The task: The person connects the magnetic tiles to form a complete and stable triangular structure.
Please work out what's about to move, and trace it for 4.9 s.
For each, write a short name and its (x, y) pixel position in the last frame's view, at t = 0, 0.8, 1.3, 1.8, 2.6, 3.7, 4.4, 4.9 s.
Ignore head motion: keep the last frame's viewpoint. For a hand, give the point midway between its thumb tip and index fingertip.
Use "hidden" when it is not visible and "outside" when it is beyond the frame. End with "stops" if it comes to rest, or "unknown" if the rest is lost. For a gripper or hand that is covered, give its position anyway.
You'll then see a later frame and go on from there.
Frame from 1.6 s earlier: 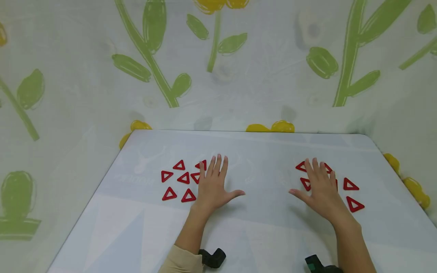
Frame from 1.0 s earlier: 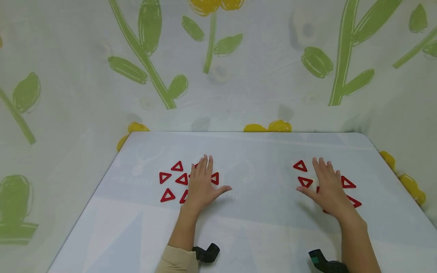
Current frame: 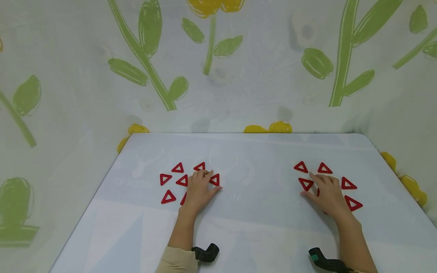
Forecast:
red triangular magnetic tile: (215, 180) (220, 183) (222, 184) (227, 186) (234, 186) (243, 188) stops
red triangular magnetic tile: (306, 184) (301, 185) (293, 187) (285, 188) (272, 188) (259, 189) (254, 189) (253, 189)
left hand: (215, 181) (218, 184) (220, 186) (225, 188) (233, 187) (242, 188) stops
right hand: (306, 184) (303, 188) (295, 190) (287, 191) (274, 190) (260, 190) (256, 191) (255, 192)

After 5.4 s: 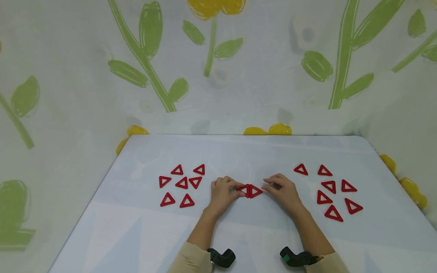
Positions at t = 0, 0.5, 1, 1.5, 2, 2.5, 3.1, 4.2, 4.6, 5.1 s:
red triangular magnetic tile: (301, 170) (301, 170) (300, 170) (299, 169) (293, 172) (285, 174) (278, 177) (266, 188) (264, 188) (263, 189)
right hand: (262, 184) (287, 172) (301, 168) (299, 168) (293, 170) (286, 174) (278, 178) (267, 187) (265, 189) (263, 190)

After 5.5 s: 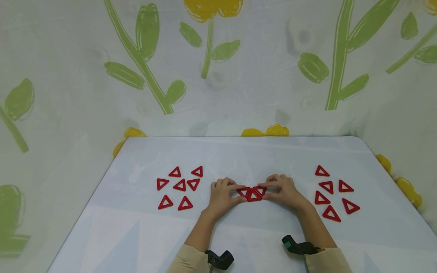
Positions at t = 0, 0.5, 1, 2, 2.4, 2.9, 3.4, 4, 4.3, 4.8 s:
red triangular magnetic tile: (260, 192) (258, 188) (258, 186) (256, 184) stops
red triangular magnetic tile: (321, 198) (321, 198) (321, 198) (321, 198) (321, 198) (319, 199) (309, 199) (296, 199) (290, 200) (278, 200)
right hand: (259, 191) (267, 187) (279, 188) (318, 193) (324, 201) (320, 203) (310, 202) (296, 202) (290, 202) (277, 203)

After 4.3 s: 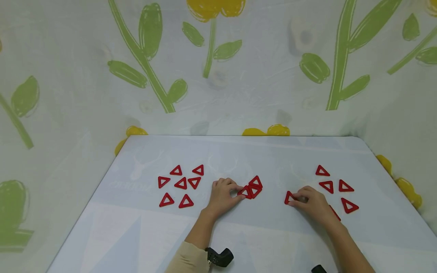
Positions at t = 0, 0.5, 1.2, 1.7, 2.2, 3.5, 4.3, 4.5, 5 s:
red triangular magnetic tile: (244, 193) (244, 192) (245, 193) (246, 193) (244, 201) (251, 205) stops
red triangular magnetic tile: (256, 182) (256, 182) (256, 181) (253, 181) (246, 185) (244, 187) (248, 189) stops
red triangular magnetic tile: (290, 199) (278, 198) (264, 196) (260, 193) (259, 195) (258, 190) (256, 189) stops
right hand: (290, 201) (278, 202) (264, 199) (262, 197) (260, 197) (262, 190) (257, 192) stops

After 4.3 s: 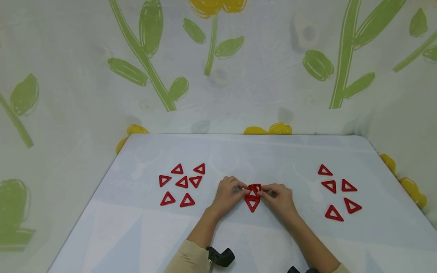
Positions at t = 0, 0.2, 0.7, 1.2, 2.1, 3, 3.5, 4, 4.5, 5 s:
red triangular magnetic tile: (253, 204) (252, 204) (252, 204) (253, 205) (259, 202) (263, 196) (263, 196) (259, 195) (258, 193) (256, 189)
right hand: (258, 192) (257, 193) (256, 193) (256, 197) (257, 201) (266, 199) (266, 198) (260, 195) stops

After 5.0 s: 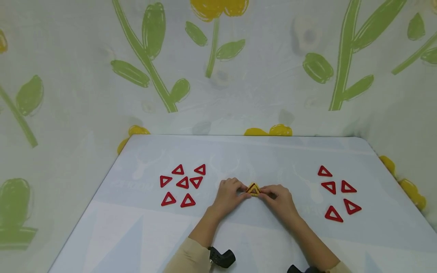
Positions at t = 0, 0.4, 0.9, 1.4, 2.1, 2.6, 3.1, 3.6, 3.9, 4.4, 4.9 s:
red triangular magnetic tile: (256, 190) (255, 184) (255, 177) (255, 167) (253, 157) (253, 152) stops
red triangular magnetic tile: (253, 192) (253, 186) (252, 179) (253, 170) (251, 159) (251, 154) stops
red triangular magnetic tile: (253, 190) (253, 185) (252, 177) (253, 168) (251, 157) (251, 153) stops
red triangular magnetic tile: (251, 187) (251, 181) (250, 174) (251, 167) (249, 156) (249, 151) stops
left hand: (248, 194) (247, 188) (247, 179) (247, 171) (245, 161) (244, 156) (240, 161) (232, 163) (222, 176) (195, 191) (187, 201)
right hand: (258, 195) (257, 188) (256, 180) (257, 171) (255, 159) (256, 155) (260, 162) (270, 173) (285, 179) (316, 192) (337, 208)

